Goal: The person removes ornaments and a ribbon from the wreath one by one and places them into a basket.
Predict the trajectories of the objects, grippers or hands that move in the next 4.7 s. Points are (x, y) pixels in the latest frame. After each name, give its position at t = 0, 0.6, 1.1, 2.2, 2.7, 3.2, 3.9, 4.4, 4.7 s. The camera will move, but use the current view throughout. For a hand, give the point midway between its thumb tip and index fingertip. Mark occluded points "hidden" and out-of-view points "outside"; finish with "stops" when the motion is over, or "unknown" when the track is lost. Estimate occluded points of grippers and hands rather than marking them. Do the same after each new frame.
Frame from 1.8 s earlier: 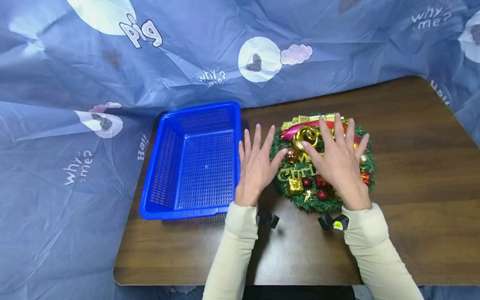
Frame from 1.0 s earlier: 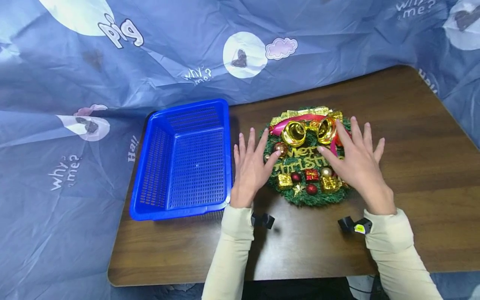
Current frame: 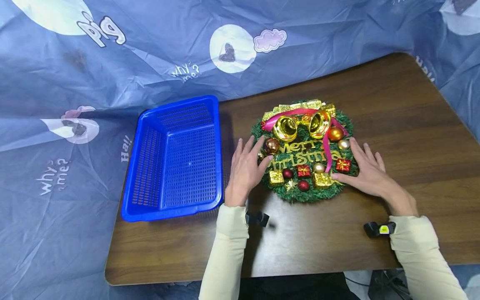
large bronze ball ornament: (271, 145) (271, 145) (274, 145) (272, 145) (270, 142) (266, 136) (250, 128) (240, 125) (232, 123)
left hand: (265, 146) (273, 145) (271, 145) (268, 143) (267, 139) (262, 135) (247, 127) (237, 125) (230, 123)

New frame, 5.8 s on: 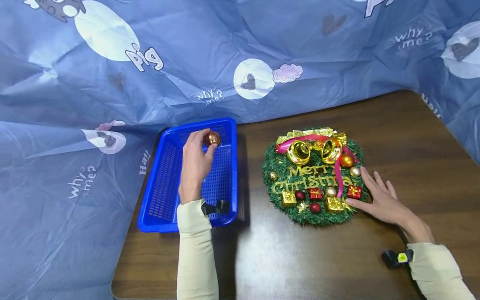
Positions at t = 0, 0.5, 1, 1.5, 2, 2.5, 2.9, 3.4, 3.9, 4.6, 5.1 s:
large bronze ball ornament: (213, 138) (211, 146) (215, 155) (217, 163) (216, 168) (214, 172) stops
left hand: (212, 137) (211, 144) (215, 153) (216, 163) (214, 164) (213, 170) (212, 170) (209, 151) (236, 147) (255, 153) (263, 160)

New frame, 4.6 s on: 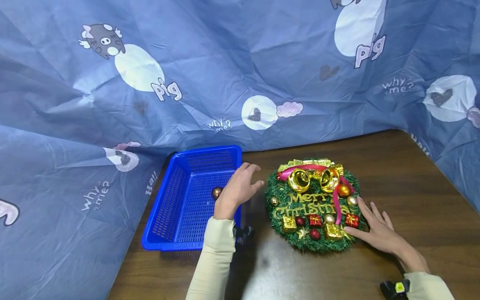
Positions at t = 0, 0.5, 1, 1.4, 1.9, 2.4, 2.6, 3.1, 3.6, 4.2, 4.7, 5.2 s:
small gold ball ornament: (274, 201) (274, 201) (274, 201) hidden hidden hidden hidden hidden (276, 188) (272, 177) (261, 171) (245, 164)
left hand: (258, 174) (266, 182) (273, 191) (273, 195) (274, 197) (274, 197) (274, 197) (269, 192) (270, 186) (270, 175) (259, 169) (244, 164)

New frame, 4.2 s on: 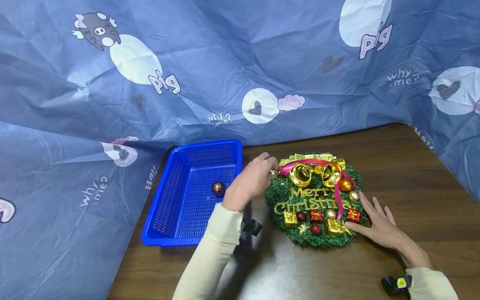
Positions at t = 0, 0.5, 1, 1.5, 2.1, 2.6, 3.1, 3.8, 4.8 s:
small gold ball ornament: (273, 172) (261, 166) (245, 160) (231, 162) (219, 177) (219, 186) hidden hidden (216, 197)
left hand: (271, 171) (260, 165) (244, 160) (230, 161) (220, 175) (219, 184) (219, 193) (218, 193) (218, 183)

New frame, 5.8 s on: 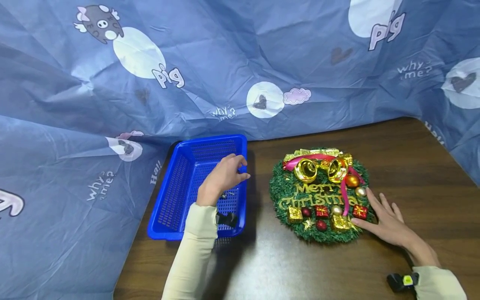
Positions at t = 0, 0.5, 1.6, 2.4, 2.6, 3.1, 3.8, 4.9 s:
small dark red ball ornament: (306, 212) (306, 212) (306, 212) (311, 211) (312, 211) (314, 212) (313, 211) (292, 181)
left hand: (245, 170) (259, 170) (292, 187) (306, 207) (306, 209) (304, 208) (302, 207) (293, 181)

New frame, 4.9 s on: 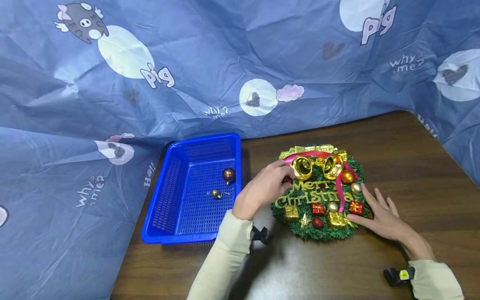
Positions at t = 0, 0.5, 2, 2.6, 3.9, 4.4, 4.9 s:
small dark red ball ornament: (287, 179) (276, 175) (226, 157) (214, 160) (209, 173) (208, 182) (207, 185)
left hand: (288, 180) (277, 175) (229, 158) (219, 161) (212, 172) (210, 178) (209, 181)

